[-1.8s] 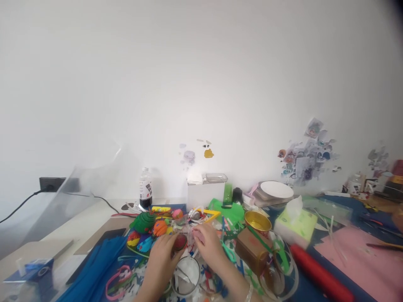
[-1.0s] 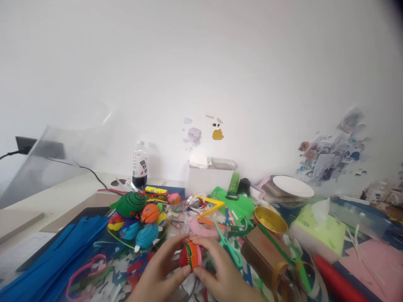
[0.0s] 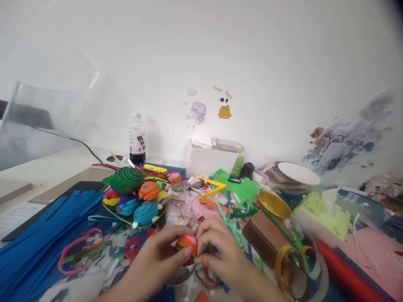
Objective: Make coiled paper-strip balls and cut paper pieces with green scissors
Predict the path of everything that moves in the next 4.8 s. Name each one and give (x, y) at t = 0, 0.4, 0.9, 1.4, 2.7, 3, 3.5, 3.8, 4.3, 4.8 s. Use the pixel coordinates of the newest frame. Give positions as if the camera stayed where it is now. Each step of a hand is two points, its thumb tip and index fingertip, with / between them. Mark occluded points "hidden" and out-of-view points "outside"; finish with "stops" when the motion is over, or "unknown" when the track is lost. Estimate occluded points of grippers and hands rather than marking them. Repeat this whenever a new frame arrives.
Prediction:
multicolored coiled paper ball: (188, 249) (187, 247) (190, 255) (189, 268) (189, 244) (188, 244) (190, 249) stops
left hand: (195, 249)/(197, 239) (191, 240)/(194, 231) (197, 257)/(203, 244) (194, 253)/(202, 249) (194, 244)/(201, 232) (192, 244)/(201, 232) (194, 252)/(201, 237) (193, 249)/(200, 237) (193, 249)/(198, 234) (190, 251)/(198, 232)
right hand: (192, 260)/(197, 258) (197, 257)/(201, 258) (191, 265)/(197, 246) (197, 265)/(191, 252) (195, 258)/(194, 234) (199, 250)/(197, 241) (204, 255)/(198, 246) stops

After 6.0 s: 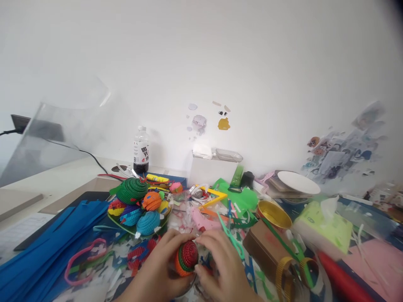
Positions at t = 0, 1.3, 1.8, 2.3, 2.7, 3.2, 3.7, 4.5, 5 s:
multicolored coiled paper ball: (186, 258) (174, 284) (174, 273) outside outside (182, 255) (178, 229) hidden hidden
large thin white tape roll: (179, 282) (179, 282) (178, 276) (177, 274) (177, 273) (177, 273) (177, 273) (181, 267) (188, 253)
right hand: (200, 265)/(196, 247) (208, 292)/(200, 273) (167, 296)/(177, 263) outside/(137, 298) outside (203, 243)/(194, 242) (215, 230)/(208, 225) (217, 231)/(208, 229) (200, 253)/(194, 245)

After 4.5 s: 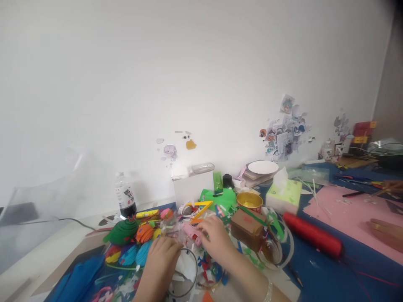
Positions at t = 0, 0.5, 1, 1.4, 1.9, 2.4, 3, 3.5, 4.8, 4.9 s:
multicolored coiled paper ball: hidden hidden hidden hidden (166, 257) (180, 247) (183, 254) (176, 251) (181, 258) (181, 258)
large thin white tape roll: (181, 273) (178, 255) (176, 247) (209, 219) (212, 214) (208, 228) hidden hidden (204, 229) (204, 227)
left hand: (179, 251)/(183, 249) (173, 243)/(175, 240) (173, 241)/(172, 234) (173, 253)/(174, 248) (168, 257)/(177, 239) (178, 242)/(184, 232) (189, 259)/(184, 231) (185, 256)/(180, 235) (161, 277)/(182, 240) (157, 267)/(175, 238)
right hand: (203, 232)/(195, 234) (189, 252)/(183, 248) (185, 255)/(182, 254) (209, 213)/(205, 211) (210, 224)/(200, 211) (196, 241)/(188, 231) (185, 246)/(184, 247) (190, 237)/(196, 252) (204, 229)/(202, 236) (207, 224)/(206, 233)

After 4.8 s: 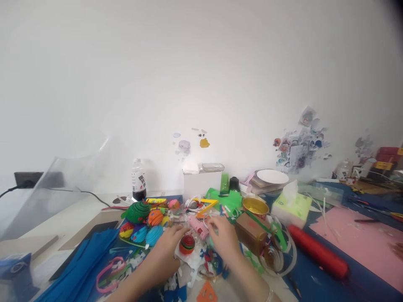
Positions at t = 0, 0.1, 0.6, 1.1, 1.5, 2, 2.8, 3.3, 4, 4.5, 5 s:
large thin white tape roll: (212, 223) (211, 221) (212, 222) (214, 219) (217, 221) (217, 222) (186, 224) (183, 230) (175, 225) (174, 224) (170, 219)
left hand: (168, 257)/(189, 229) (166, 248)/(183, 226) (146, 228)/(160, 224) (158, 234)/(162, 228) (188, 252)/(189, 236) (190, 244)/(190, 233) (192, 241)/(195, 245) (193, 247)/(194, 248) (185, 237)/(187, 236) (180, 236)/(186, 226) (176, 233)/(183, 222)
right hand: (211, 223)/(208, 229) (214, 219)/(212, 227) (210, 231)/(207, 228) (218, 222)/(215, 225) (221, 229)/(210, 228) (216, 226)/(213, 230) (198, 236)/(198, 229) (199, 234)/(199, 237) (199, 234)/(195, 237) (198, 235)/(196, 238) (195, 240)/(191, 235)

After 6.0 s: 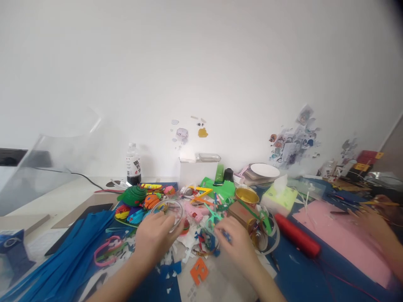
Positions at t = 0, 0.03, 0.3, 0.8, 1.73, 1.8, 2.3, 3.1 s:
large thin white tape roll: (167, 216) (168, 217) (166, 214) (157, 241) outside stops
white paper piece: hidden hidden hidden (115, 277) (115, 277) (115, 277) (113, 278) (142, 276)
right hand: (217, 228)/(215, 235) (222, 230)/(219, 237) (239, 252)/(227, 239) (218, 252)/(213, 246) (222, 250)/(220, 246) (222, 251)/(220, 246) (223, 251)/(219, 252) (141, 300)/(144, 255)

